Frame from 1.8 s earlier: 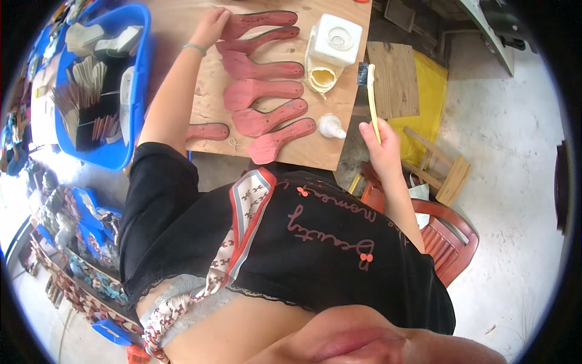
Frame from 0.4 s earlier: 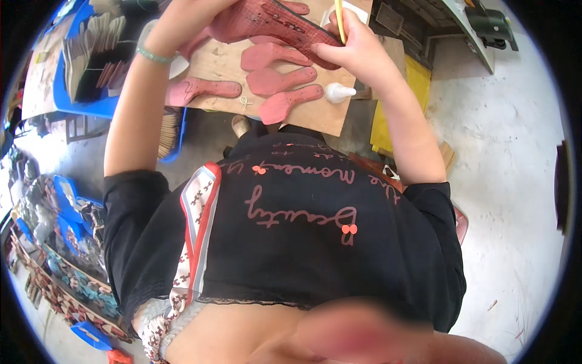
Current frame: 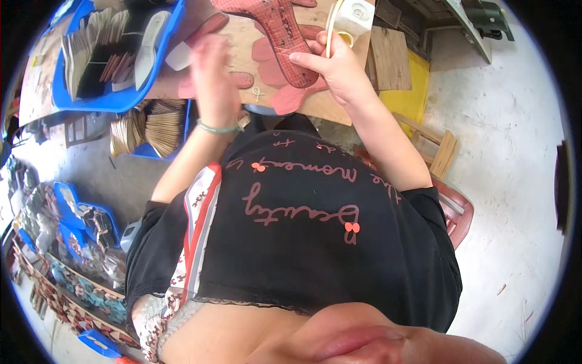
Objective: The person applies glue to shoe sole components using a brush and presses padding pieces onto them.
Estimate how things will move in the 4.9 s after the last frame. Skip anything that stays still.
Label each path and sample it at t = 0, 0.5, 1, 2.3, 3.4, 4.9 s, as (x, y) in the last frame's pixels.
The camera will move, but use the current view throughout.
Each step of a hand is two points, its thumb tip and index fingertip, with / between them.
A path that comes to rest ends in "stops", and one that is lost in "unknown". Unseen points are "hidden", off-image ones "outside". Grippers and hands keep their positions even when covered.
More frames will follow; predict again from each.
yellow glue brush: (331, 25) (307, 35) (364, 50) (354, 57) (366, 48) (383, 11)
red sole with cream pad: (277, 25) (248, 43) (268, 59) (293, 62) (317, 46) (310, 54)
left hand: (213, 43)/(211, 32) (259, 64)/(259, 51) (268, 89)/(269, 78) (296, 78)/(293, 66) (315, 68)/(317, 54) (292, 77)/(293, 63)
right hand: (293, 57)/(307, 39) (269, 67)/(292, 58) (372, 55)/(379, 73) (358, 63)/(366, 72) (381, 66)/(385, 77) (392, 21)/(408, 34)

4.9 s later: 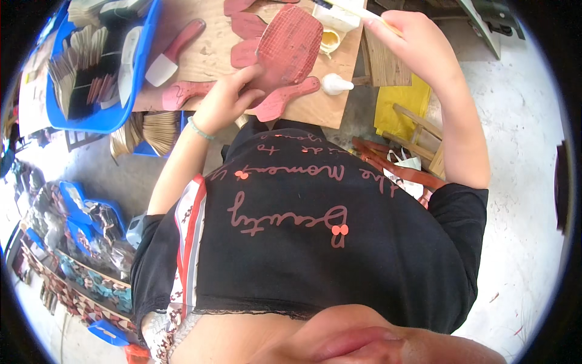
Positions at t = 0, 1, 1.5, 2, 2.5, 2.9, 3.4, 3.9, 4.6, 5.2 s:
yellow glue brush: (356, 10) (366, 42) (325, 38) (387, 5) (269, 38) outside outside (294, 19) (389, 2) (387, 35)
red sole with cream pad: (278, 66) (274, 69) (292, 78) (254, 93) (190, 116) (190, 117) (197, 110) (193, 97) (214, 31) outside
left hand: (260, 94)/(260, 78) (261, 97)/(257, 84) (271, 97)/(269, 83) (272, 107)/(269, 85) (229, 82)/(231, 86) (218, 93)/(219, 95) (208, 82)/(208, 84) (196, 82)/(196, 84) (249, 55)/(253, 35) (205, 1)/(202, 2)
right hand: (366, 23)/(390, 36) (385, 55)/(410, 70) (349, 62)/(363, 67) (393, 24)/(394, 41) (294, 66)/(318, 64) (322, 8)/(343, 23) (334, 7)/(347, 18) (315, 39)/(322, 48) (385, 20)/(378, 23) (389, 52)/(385, 68)

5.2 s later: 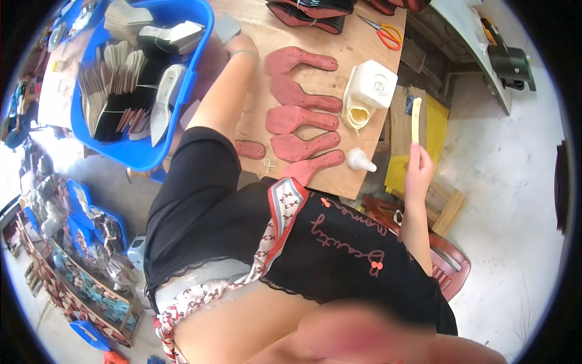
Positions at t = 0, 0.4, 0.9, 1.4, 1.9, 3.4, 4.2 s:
yellow glue brush: (416, 126) (419, 137) (418, 136) (414, 148) (385, 139) (370, 131) (375, 141)
red sole with cream pad: (229, 33) (237, 24) (242, 22) (256, 45) stops
red sole with cream pad: (300, 58) (300, 58) (300, 58) (310, 58) (315, 54) (349, 161) (361, 161)
left hand: (246, 48)/(243, 48) (256, 40)/(249, 42) (259, 35)/(251, 31) (304, 61)/(309, 51) (296, 51)/(289, 31) (314, 132)/(291, 121) (322, 130)/(305, 117)
right hand: (415, 143)/(408, 157) (419, 152)/(413, 167) (417, 154)/(414, 171) (413, 164)/(412, 181) (386, 149)/(392, 159) (374, 136)/(381, 142) (384, 155)/(385, 156)

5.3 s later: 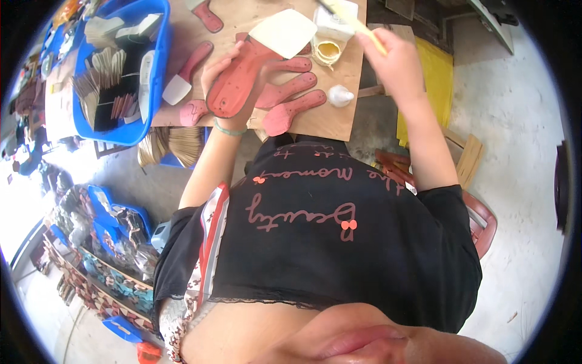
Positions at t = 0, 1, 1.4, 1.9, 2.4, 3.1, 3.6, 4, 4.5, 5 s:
yellow glue brush: (353, 23) (299, 74) (318, 30) (336, 16) (367, 23) (295, 18) (329, 8) (286, 51) (328, 12) (363, 19)
red sole with cream pad: (254, 55) (263, 51) (281, 65) (280, 60) (262, 59) (272, 58) (270, 55) (272, 42) (274, 56) (245, 53)
left hand: (269, 69)/(229, 58) (235, 72)/(259, 66) (245, 76)/(264, 73) (250, 71)/(277, 65) (234, 75)/(258, 65) (241, 74)/(261, 66) (242, 68)/(260, 67) (240, 71)/(263, 63) (243, 74)/(262, 66) (224, 72)/(247, 59)
right hand: (355, 40)/(364, 45) (314, 87)/(329, 80) (337, 48)/(353, 40) (350, 30)/(362, 30) (379, 40)/(393, 43) (314, 41)/(334, 36) (337, 24)/(354, 23) (308, 66)/(329, 61) (342, 29)/(357, 27) (374, 40)/(389, 44)

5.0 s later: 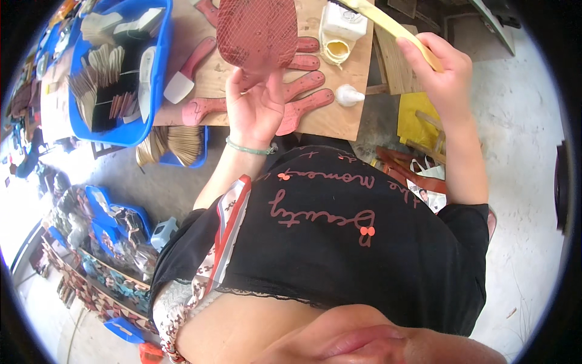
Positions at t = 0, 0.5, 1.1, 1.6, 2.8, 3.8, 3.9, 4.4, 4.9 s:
yellow glue brush: (387, 24) (348, 66) (388, 18) (426, 7) outside (390, 58) (388, 58) (386, 61) (383, 61)
red sole with cream pad: (257, 50) (262, 48) (255, 51) (262, 55) (263, 43) (205, 5) (205, 3) (208, 5) (204, 9)
left hand: (235, 70)/(260, 56) (236, 67)/(280, 51) (233, 70)/(263, 53) (242, 70)/(273, 55) (245, 61)/(256, 58) (207, 12)/(204, 9) (206, 11)/(205, 7) (208, 13)/(207, 17) (216, 21)/(223, 28)
right hand: (398, 46)/(410, 51) (372, 78)/(387, 65) (412, 34)/(419, 20) (409, 8)/(423, 14) (370, 14)/(382, 12) (398, 67)/(403, 78) (395, 68)/(401, 79) (393, 72)/(399, 82) (388, 70)/(395, 80)

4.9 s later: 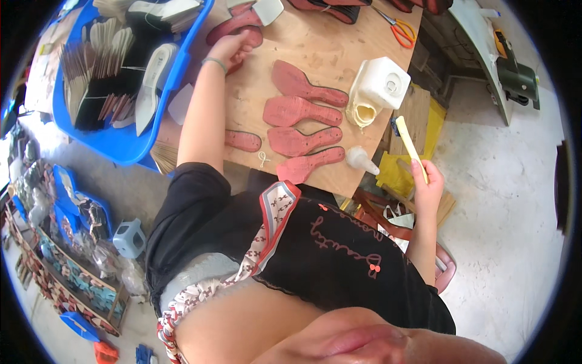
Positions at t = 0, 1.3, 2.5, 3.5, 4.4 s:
yellow glue brush: (410, 147) (404, 156) (371, 122) (377, 129) (398, 131)
red shoe sole: (307, 88) (338, 75) (296, 127) (329, 153) (339, 156)
left hand: (247, 34)/(250, 44) (315, 76)/(317, 61) (243, 133)/(249, 125) (306, 139)/(310, 125) (318, 140)/(319, 124)
right hand: (413, 160)/(413, 167) (406, 167)/(403, 172) (376, 128)/(383, 130) (380, 136)/(385, 140) (407, 149)/(403, 151)

